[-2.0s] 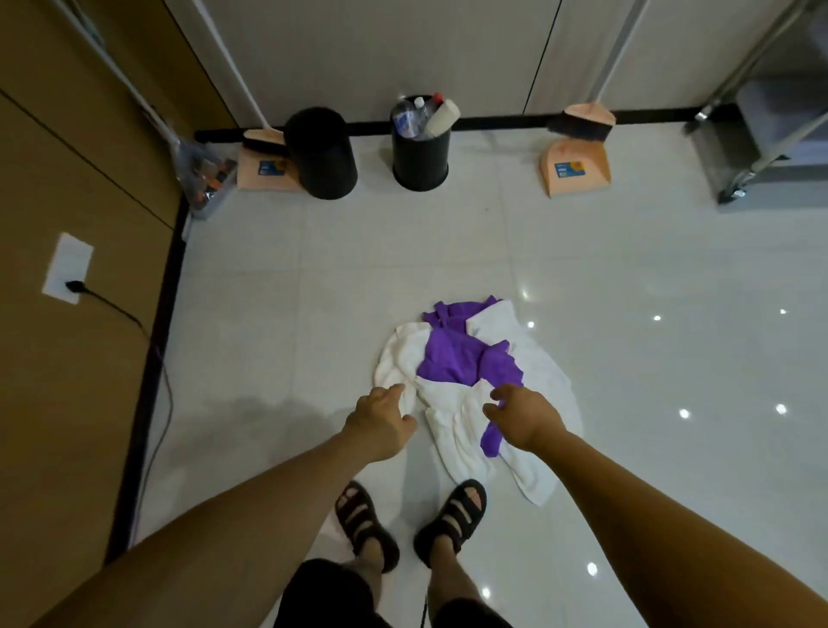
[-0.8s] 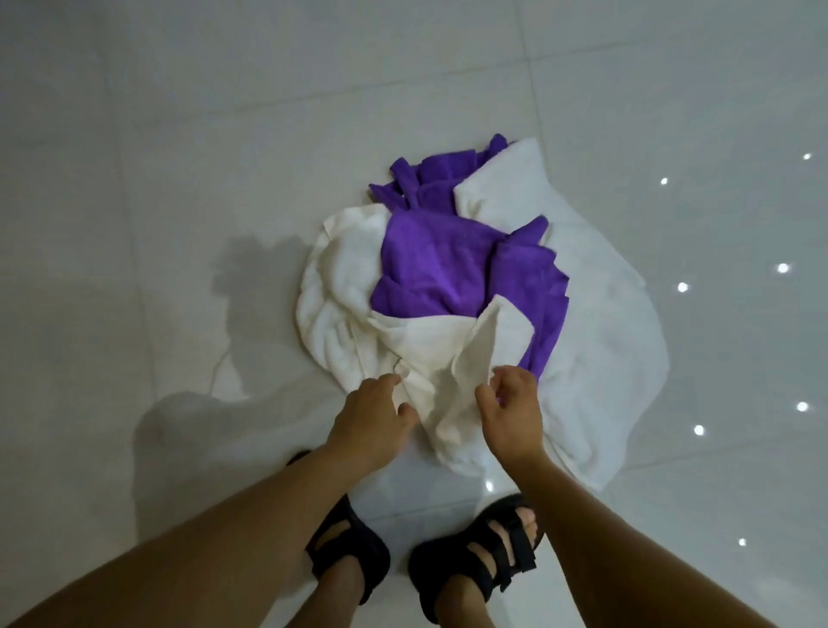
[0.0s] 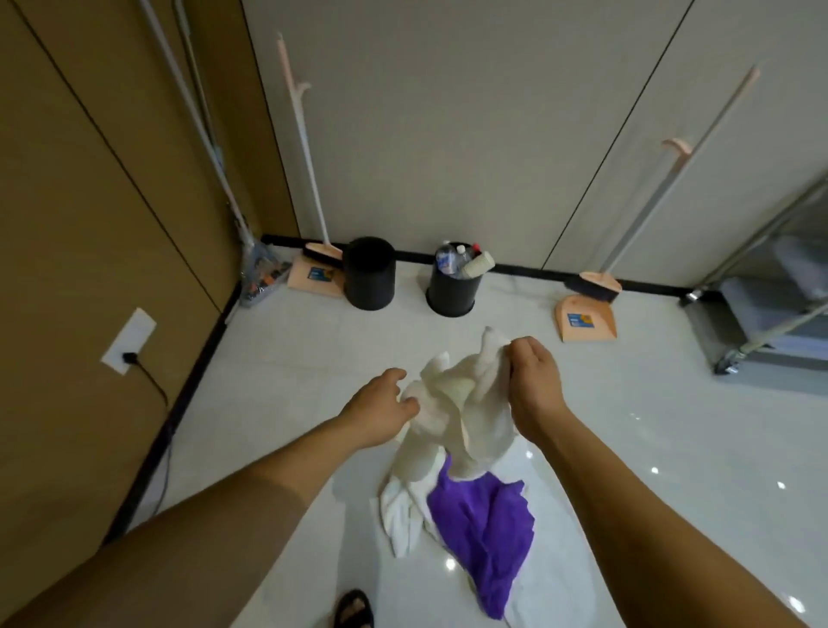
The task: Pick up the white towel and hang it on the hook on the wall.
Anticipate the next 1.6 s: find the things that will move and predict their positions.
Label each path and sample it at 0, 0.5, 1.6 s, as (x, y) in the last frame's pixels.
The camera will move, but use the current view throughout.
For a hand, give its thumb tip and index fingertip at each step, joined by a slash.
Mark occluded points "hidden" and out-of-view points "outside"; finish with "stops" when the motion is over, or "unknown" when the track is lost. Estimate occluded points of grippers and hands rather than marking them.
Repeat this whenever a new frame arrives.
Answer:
white towel: (459, 408) (396, 409) outside
left hand: (418, 398)/(402, 370) (410, 345)/(393, 284) outside
right hand: (514, 348)/(508, 361) (432, 183)/(401, 202) unknown

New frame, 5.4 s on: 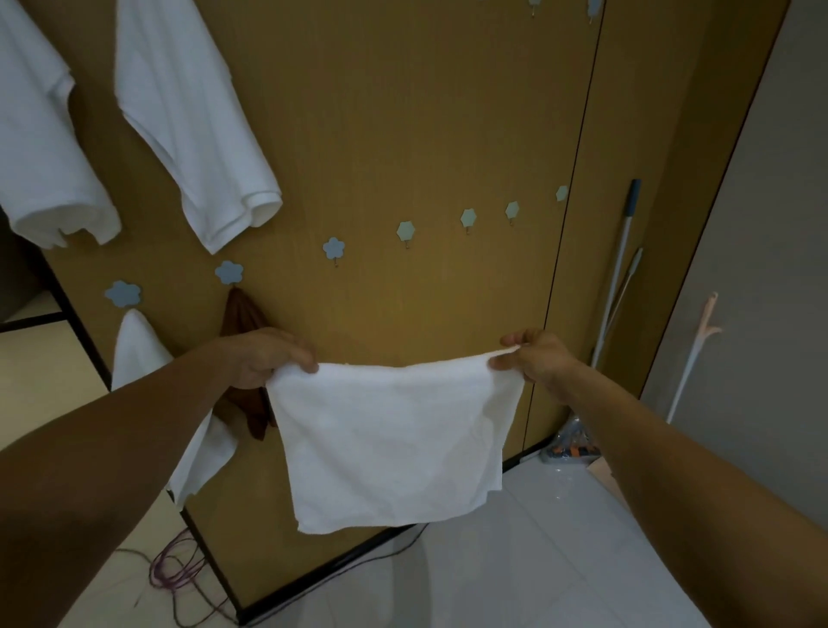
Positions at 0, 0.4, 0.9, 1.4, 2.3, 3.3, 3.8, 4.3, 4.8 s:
white towel: (395, 443) (391, 460) (400, 421) (413, 371) (341, 199) (332, 98) (321, 103) (335, 93) (333, 94)
left hand: (316, 376)/(320, 366) (300, 416)/(301, 401) (309, 351)/(286, 371) (287, 264)/(296, 250) (294, 80)/(298, 101) outside outside outside/(302, 4) outside/(297, 2)
right hand: (488, 364)/(499, 346) (481, 394)/(487, 370) (484, 335)/(501, 350) (474, 259)/(457, 258) (355, 92)/(361, 109) outside outside (314, 9)/(320, 13) (331, 7)/(326, 1)

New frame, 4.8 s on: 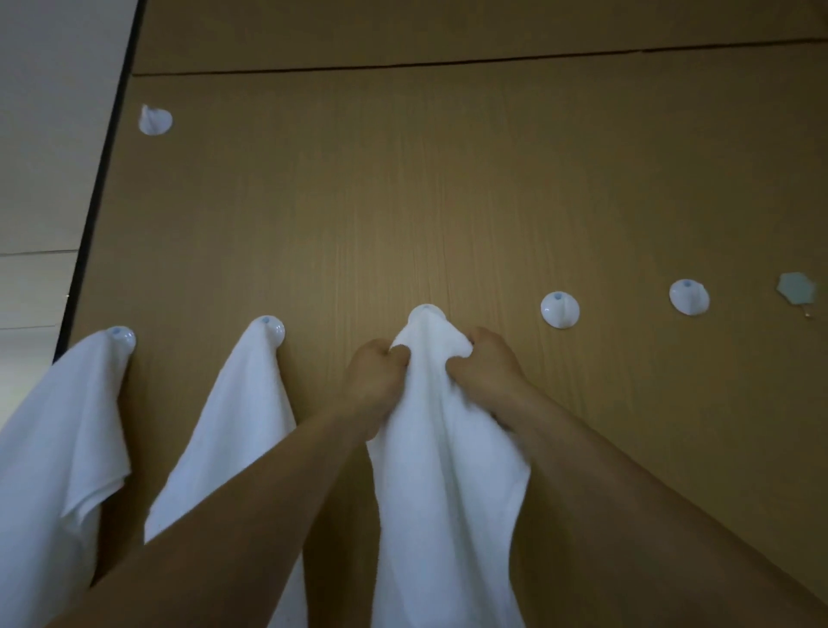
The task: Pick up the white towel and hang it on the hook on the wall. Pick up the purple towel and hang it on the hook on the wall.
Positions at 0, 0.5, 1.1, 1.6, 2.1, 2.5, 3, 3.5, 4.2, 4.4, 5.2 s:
white towel: (446, 479) (432, 525) (409, 485) (435, 540) stops
left hand: (399, 350)/(405, 367) (446, 404)/(412, 391) (406, 572)/(368, 540) outside unknown
right hand: (455, 363)/(452, 355) (443, 415)/(456, 419) (481, 564)/(520, 537) unknown

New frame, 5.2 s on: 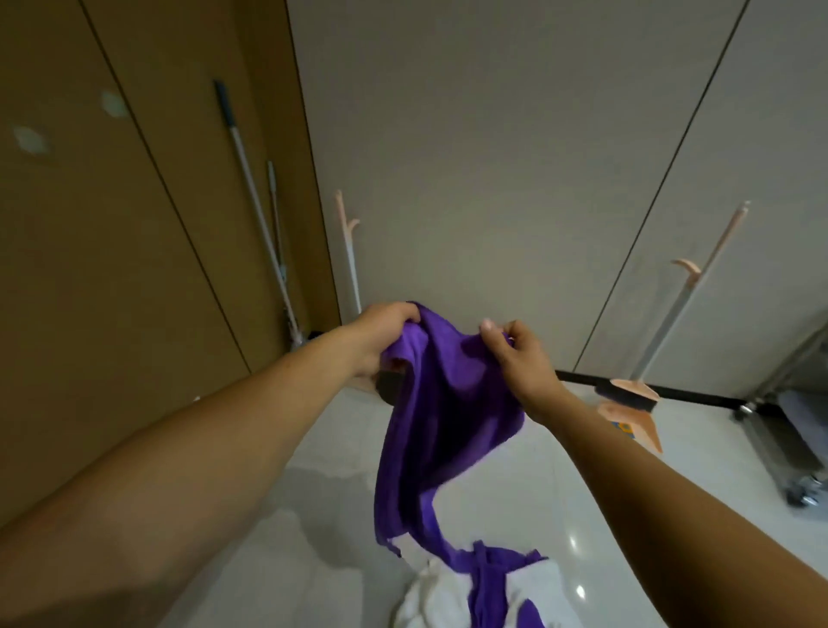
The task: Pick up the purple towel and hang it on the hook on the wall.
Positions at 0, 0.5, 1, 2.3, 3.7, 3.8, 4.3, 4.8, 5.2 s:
purple towel: (440, 414) (382, 337) (259, 471) outside outside outside outside outside outside
left hand: (420, 323)/(425, 327) (327, 279)/(316, 239) (172, 318)/(197, 323) outside outside outside outside outside outside
right hand: (479, 321)/(490, 346) (381, 286)/(368, 281) (229, 214)/(197, 286) outside outside outside outside outside outside

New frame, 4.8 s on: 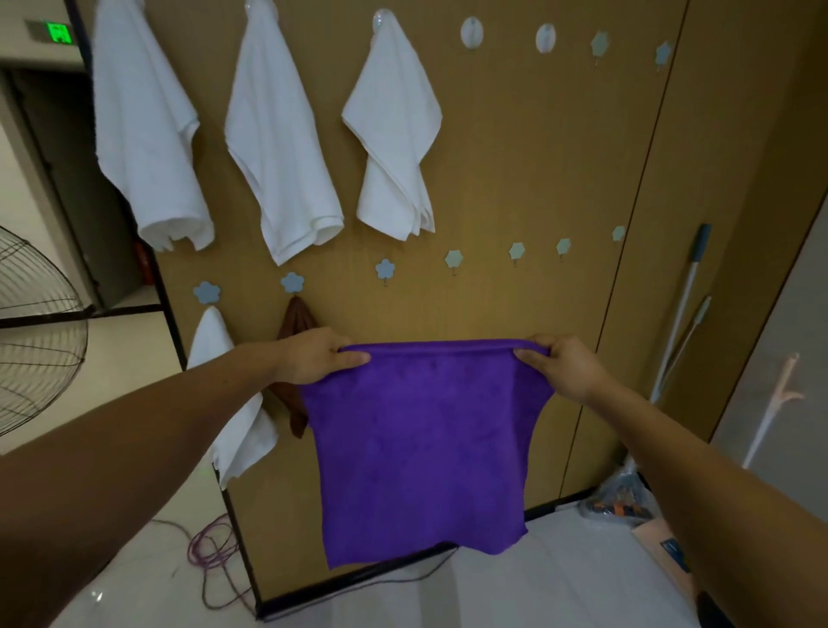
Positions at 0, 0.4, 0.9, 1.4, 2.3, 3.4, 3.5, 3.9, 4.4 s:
purple towel: (422, 447) (431, 417) (392, 388) (390, 338) (394, 333) (391, 343) stops
left hand: (373, 354)/(354, 376) (358, 348)/(366, 361) (372, 308)/(367, 319) (369, 278)/(370, 287) (368, 299)/(368, 304) (380, 338)/(372, 320) (376, 350)/(369, 338) (392, 316)/(374, 292) (389, 320)/(380, 302)
right hand: (515, 349)/(512, 357) (506, 332)/(491, 337) (405, 309)/(408, 308) (406, 277)/(409, 283) (397, 289)/(402, 296) (393, 340)/(393, 318) (399, 350)/(397, 330) (390, 312)/(397, 292) (390, 327)/(390, 321)

